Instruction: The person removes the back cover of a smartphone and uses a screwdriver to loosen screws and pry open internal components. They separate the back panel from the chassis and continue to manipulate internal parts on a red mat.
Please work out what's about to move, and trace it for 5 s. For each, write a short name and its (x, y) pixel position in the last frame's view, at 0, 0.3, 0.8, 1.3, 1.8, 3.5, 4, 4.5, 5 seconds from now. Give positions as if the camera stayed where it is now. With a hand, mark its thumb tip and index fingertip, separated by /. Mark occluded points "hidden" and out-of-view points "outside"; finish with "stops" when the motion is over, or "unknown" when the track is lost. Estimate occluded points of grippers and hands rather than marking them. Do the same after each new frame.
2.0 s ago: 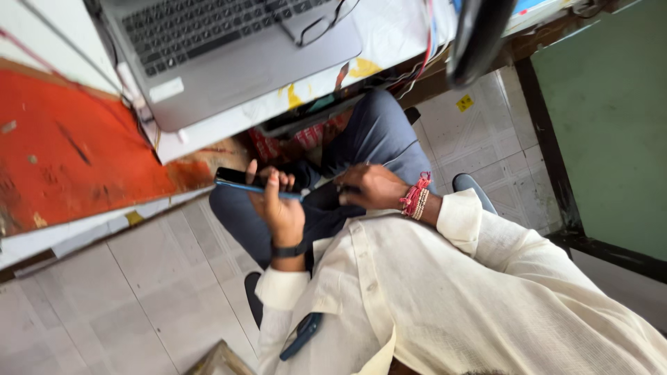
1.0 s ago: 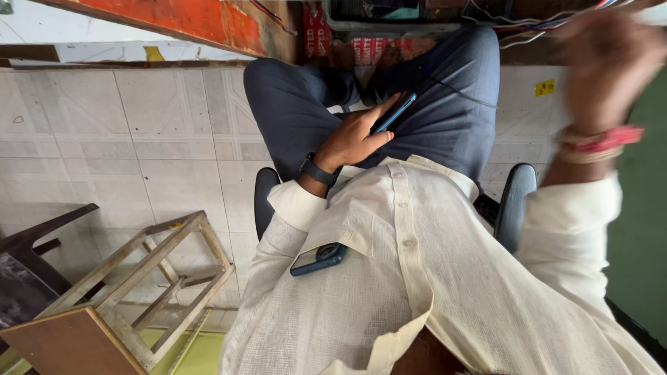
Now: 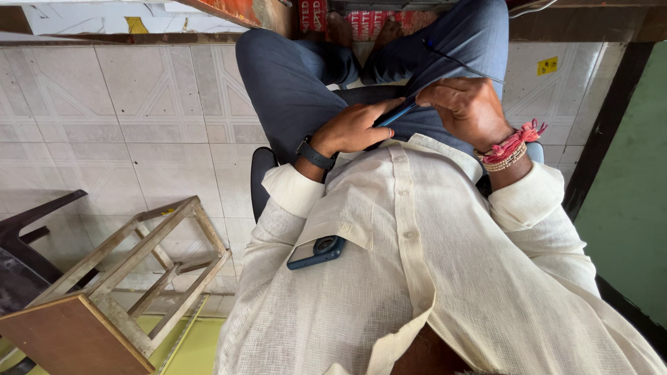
blue smartphone: (396, 111) (396, 112) (388, 119) (394, 116) (397, 120) (421, 128) (337, 121) (286, 190) (311, 181)
blue and black screwdriver: (459, 64) (459, 64) (459, 64) (459, 64) (459, 64) (459, 64) (457, 89) (467, 52) (485, 15)
left hand: (390, 135)/(400, 98) (390, 136)/(398, 99) (385, 138)/(393, 106) (387, 137)/(400, 107) (388, 135)/(400, 107) (425, 155)/(424, 127) (347, 121)/(341, 94) (289, 185)/(275, 168) (318, 174)/(300, 160)
right hand: (434, 96)/(424, 100) (436, 96)/(419, 100) (418, 118)/(413, 113) (428, 101)/(421, 102) (438, 124)/(424, 109) unknown

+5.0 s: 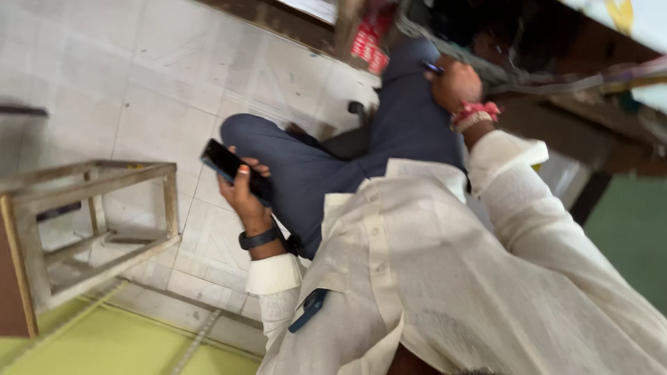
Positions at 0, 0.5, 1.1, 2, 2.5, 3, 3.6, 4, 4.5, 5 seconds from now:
blue smartphone: (237, 172) (246, 192) (249, 239) (122, 289) (64, 302) outside outside outside (114, 159) (124, 175)
blue and black screwdriver: (430, 68) (434, 97) hidden hidden outside (217, 194) (191, 143) (191, 115) (179, 210) (196, 198)
red mat: hidden hidden hidden outside outside outside outside outside (102, 178) (195, 151)
left hand: (246, 166)/(232, 149) (265, 197)/(250, 179) (258, 241)/(250, 223) (121, 282)/(113, 269) (55, 302)/(56, 282) outside outside/(1, 101) outside (118, 182)/(111, 145) (38, 153)/(110, 157)
right hand: (427, 75)/(440, 66) (428, 89)/(435, 84) (201, 184)/(171, 179) outside outside (223, 190)/(230, 188) (175, 138)/(188, 126) (183, 116)/(195, 126) (169, 189)/(176, 178) (170, 184)/(179, 179)

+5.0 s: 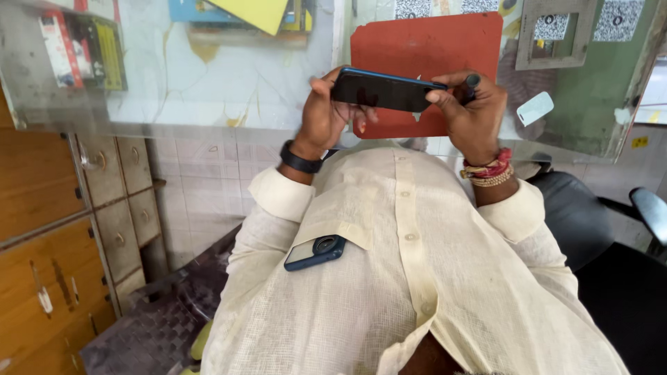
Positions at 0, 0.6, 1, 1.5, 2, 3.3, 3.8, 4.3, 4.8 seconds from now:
blue smartphone: (388, 91) (388, 62) (374, 60) (365, 60) (359, 64) (370, 84) (379, 41) (410, 31) (416, 5)
blue and black screwdriver: (470, 87) (458, 93) (431, 93) (513, 75) (561, 55) outside stops
small SIM card tray: hidden hidden (415, 79) (486, 68) (563, 16) stops
left hand: (328, 77)/(372, 76) (370, 62)/(373, 62) (370, 68)/(361, 51) (359, 62)/(346, 45) (354, 65)/(343, 52) (377, 70)/(362, 48) (392, 30)/(383, 7) (427, 16)/outside outside
right hand: (426, 92)/(436, 82) (428, 99)/(428, 96) (417, 99)/(420, 94) (493, 71)/(496, 72) (545, 73)/(558, 57) outside outside outside unknown

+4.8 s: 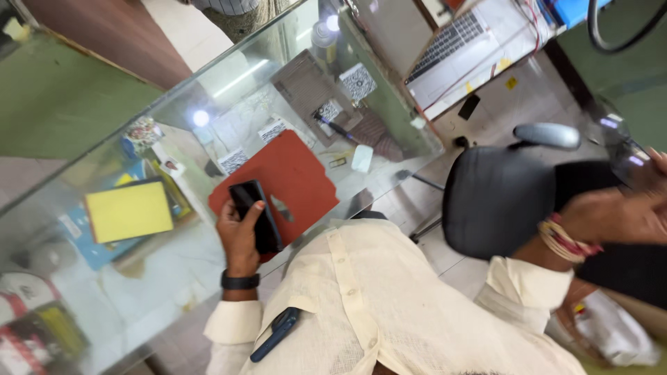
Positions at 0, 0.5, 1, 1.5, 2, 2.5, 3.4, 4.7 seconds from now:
blue smartphone: (256, 217) (271, 216) (274, 219) (273, 219) (272, 221) (272, 211) (271, 223) (275, 207)
black-framed eyeglasses: (517, 141) (347, 256) outside hidden hidden hidden hidden hidden
left hand: (260, 203)/(247, 193) (279, 207)/(263, 197) (282, 210)/(267, 204) (278, 210)/(262, 203) (263, 213)/(255, 206) (280, 209)/(260, 195) (230, 226)/(260, 187) (270, 208)/(266, 193)

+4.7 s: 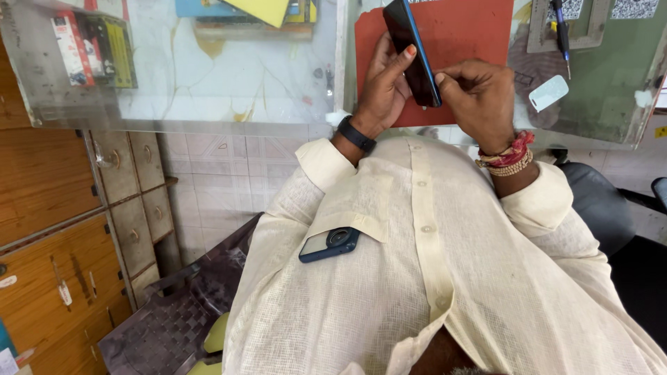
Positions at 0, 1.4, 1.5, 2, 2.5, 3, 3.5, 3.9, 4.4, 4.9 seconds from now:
blue smartphone: (414, 52) (414, 67) (413, 67) (412, 57) (427, 65) (441, 72) (458, 87) (447, 81) (443, 82) (440, 78)
left hand: (407, 50)/(409, 29) (417, 59)/(403, 33) (418, 59)/(402, 33) (414, 50)/(411, 35) (430, 62)/(424, 39) (453, 92)/(435, 36) (456, 118)/(455, 52) (449, 107)/(442, 44) (451, 107)/(444, 51) (456, 103)/(443, 52)
right hand: (442, 78)/(436, 76) (442, 99)/(438, 96) (441, 99)/(438, 95) (443, 97)/(442, 96) (446, 81)/(446, 64) (473, 61)/(481, 30) (498, 70)/(491, 60) (483, 85)/(480, 71) (475, 95)/(467, 60) (475, 98)/(470, 57)

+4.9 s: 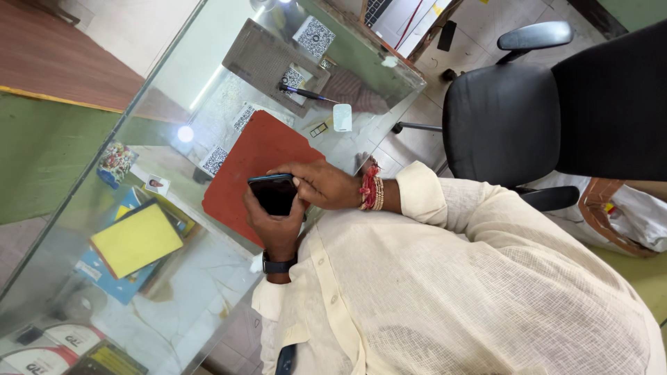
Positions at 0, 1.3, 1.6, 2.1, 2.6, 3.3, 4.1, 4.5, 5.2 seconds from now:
blue smartphone: (274, 195) (303, 198) (297, 187) (277, 192) (281, 194) (287, 195) (300, 201) (258, 197) (265, 194)
left hand: (302, 193)/(262, 180) (302, 211)/(285, 189) (283, 194)/(273, 170) (244, 178)/(250, 189) (251, 176)/(252, 178) (266, 171)/(262, 184) (278, 175)/(280, 179) (209, 195)/(232, 202) (217, 196)/(228, 189)
right hand: (303, 184)/(274, 172) (317, 182)/(307, 181) (317, 172)/(307, 171) (322, 183)/(311, 182) (319, 190)/(312, 190) (312, 191)/(307, 186) (294, 171)/(285, 166) (304, 194)/(288, 191) (302, 188)/(288, 185)

